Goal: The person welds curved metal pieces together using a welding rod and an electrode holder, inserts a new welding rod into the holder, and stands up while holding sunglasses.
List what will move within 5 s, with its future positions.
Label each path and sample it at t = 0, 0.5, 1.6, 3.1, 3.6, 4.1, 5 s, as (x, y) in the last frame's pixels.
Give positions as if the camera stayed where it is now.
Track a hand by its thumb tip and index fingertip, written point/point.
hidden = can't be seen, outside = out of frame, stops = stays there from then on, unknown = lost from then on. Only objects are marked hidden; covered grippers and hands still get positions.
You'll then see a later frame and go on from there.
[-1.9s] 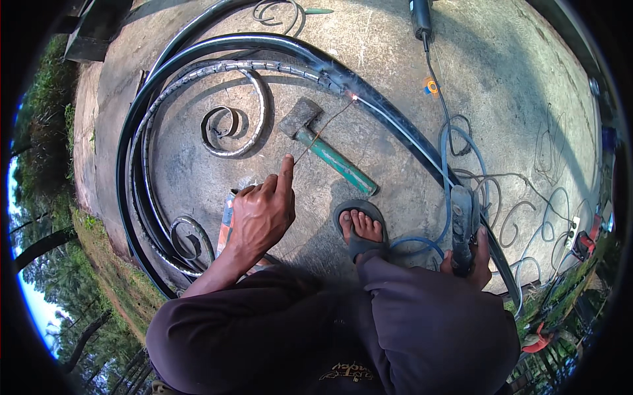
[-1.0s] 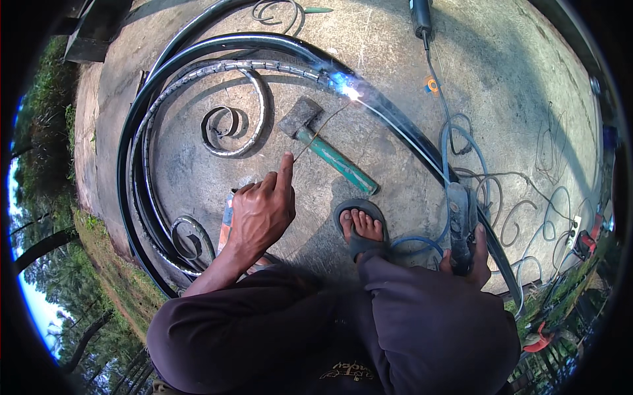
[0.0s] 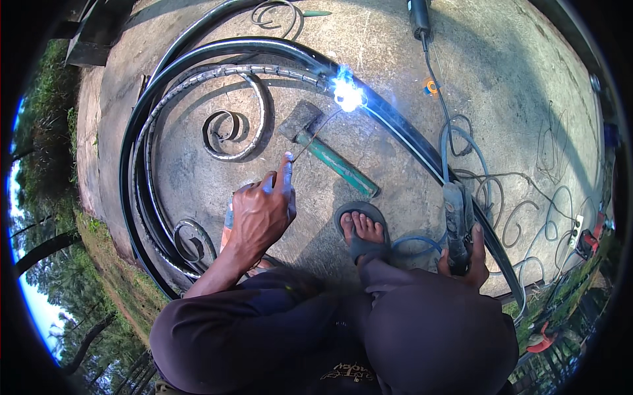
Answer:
black electrode holder with welding rod: (457, 223) (456, 222) (455, 221) (449, 216) (448, 217) (448, 216) (456, 185)
thin metal filler wire: (315, 134) (316, 133) (315, 132) (316, 131) (317, 130) (319, 130) (194, 118)
left hand: (287, 189)/(286, 154) (287, 186)/(287, 152) (288, 182)/(287, 150) (289, 181)/(290, 148) (289, 180)/(289, 147) (291, 179)/(290, 147) (182, 176)/(179, 149)
right hand: (450, 253)/(478, 225) (447, 253)/(474, 226) (442, 253)/(470, 226) (441, 247)/(468, 220) (439, 247)/(467, 221) (438, 248)/(463, 220) (437, 224)/(472, 190)

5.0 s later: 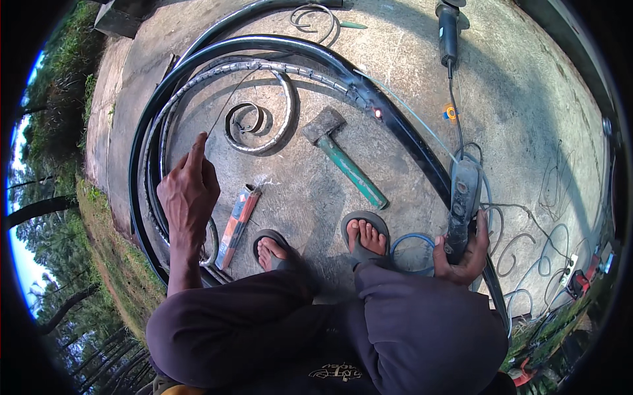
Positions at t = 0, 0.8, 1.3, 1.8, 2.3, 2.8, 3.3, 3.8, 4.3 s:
black electrode holder with welding rod: (462, 207) (450, 204) (442, 200) (440, 200) stops
thin metal filler wire: (225, 105) (316, 115) (317, 115) (317, 115) (318, 117) (321, 117) stops
left hand: (203, 160)/(204, 132) (290, 159)/(291, 130) (290, 157)/(296, 129) (293, 156)/(294, 130) (291, 158)/(299, 132) (293, 161)/(299, 133) (296, 162)/(301, 134) (300, 165)/(299, 132) (299, 164)/(304, 134)
right hand: (440, 242)/(476, 213) (433, 239)/(466, 209) (431, 234)/(459, 204) stops

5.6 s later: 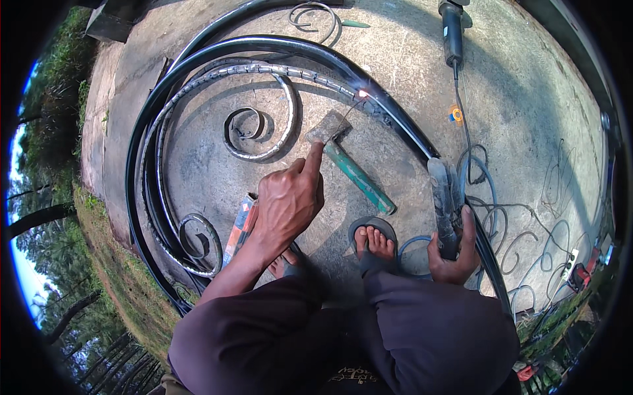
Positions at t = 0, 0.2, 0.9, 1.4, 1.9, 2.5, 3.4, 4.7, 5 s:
left hand: (311, 173)/(318, 143) (317, 176)/(317, 142) (319, 179)/(320, 144) (320, 178)/(322, 142) (321, 176)/(324, 140) stops

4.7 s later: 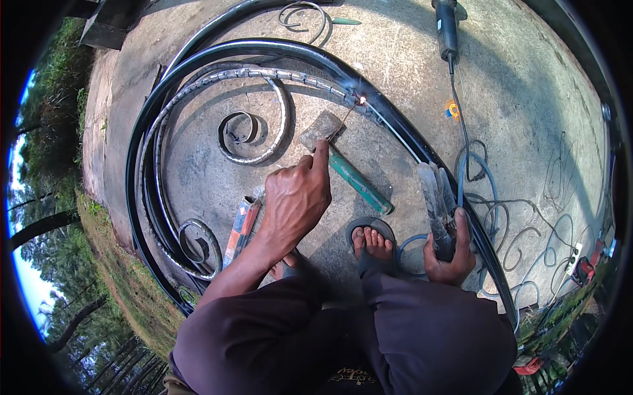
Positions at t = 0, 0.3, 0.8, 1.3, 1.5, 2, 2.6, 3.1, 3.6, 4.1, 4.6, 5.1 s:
black electrode holder with welding rod: (438, 209) (436, 209) (561, 242) (510, 233) (508, 214) (419, 179) (405, 148) (400, 150) stops
thin metal filler wire: (340, 124) (340, 125) (111, 93) (254, 122) (265, 128) (269, 111) (270, 106) (274, 106) stops
left hand: (317, 173)/(319, 139) (316, 176)/(316, 139) (104, 162)/(93, 140) (236, 170)/(236, 148) (251, 167)/(251, 145) (261, 154)/(261, 133) (263, 145)/(264, 122) stops
right hand: (433, 238)/(460, 211) (432, 238)/(458, 210) (567, 233)/(566, 211) (507, 229)/(511, 218) (481, 233)/(511, 203) (419, 213)/(436, 180) (408, 185)/(424, 147) (408, 185)/(420, 147) (406, 191)/(419, 149) (405, 189)/(417, 147) (406, 191)/(421, 150) (404, 187)/(417, 147)

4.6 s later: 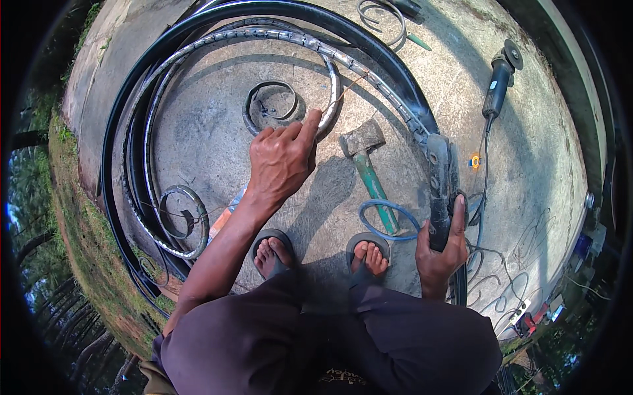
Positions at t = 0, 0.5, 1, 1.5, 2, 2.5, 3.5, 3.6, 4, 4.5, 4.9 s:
black electrode holder with welding rod: (440, 191) (438, 191) (458, 206) (458, 196) (452, 190) (444, 191) (447, 195) (445, 194) (440, 191) stops
thin metal filler wire: (340, 95) (341, 95) (341, 94) (326, 95) (340, 95) stops
left hand: (309, 135)/(320, 111) (309, 136)/(319, 110) (300, 140)/(311, 107) (294, 139)/(304, 113) (310, 133)/(323, 109) (311, 136)/(325, 111) stops
right hand: (429, 224)/(460, 197) (429, 221)/(461, 195) (439, 227)/(474, 208) (433, 229)/(466, 204) (434, 221)/(467, 198) (431, 222)/(463, 198) (430, 224)/(463, 201) (430, 224)/(462, 199) (426, 221)/(459, 196) stops

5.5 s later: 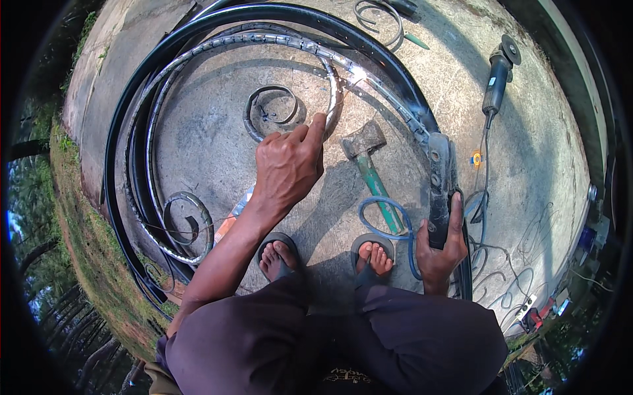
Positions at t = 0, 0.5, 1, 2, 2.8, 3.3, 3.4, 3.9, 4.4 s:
black electrode holder with welding rod: (440, 190) (446, 195) (441, 190) (437, 180) (432, 173) (427, 160) (423, 157) stops
thin metal filler wire: (340, 100) (337, 99) (323, 98) (327, 90) (328, 90) (315, 82) stops
left hand: (313, 142)/(324, 116) (311, 141)/(322, 115) (298, 143)/(301, 116) (302, 135)/(309, 109) (303, 132)/(310, 106) (293, 125)/(300, 99) stops
right hand: (428, 221)/(459, 193) (429, 222)/(462, 198) (428, 221)/(460, 196) (425, 214)/(457, 186) (419, 207)/(450, 177) (417, 198)/(446, 165) (414, 195)/(443, 162) (410, 194)/(438, 160) (409, 194)/(436, 160)

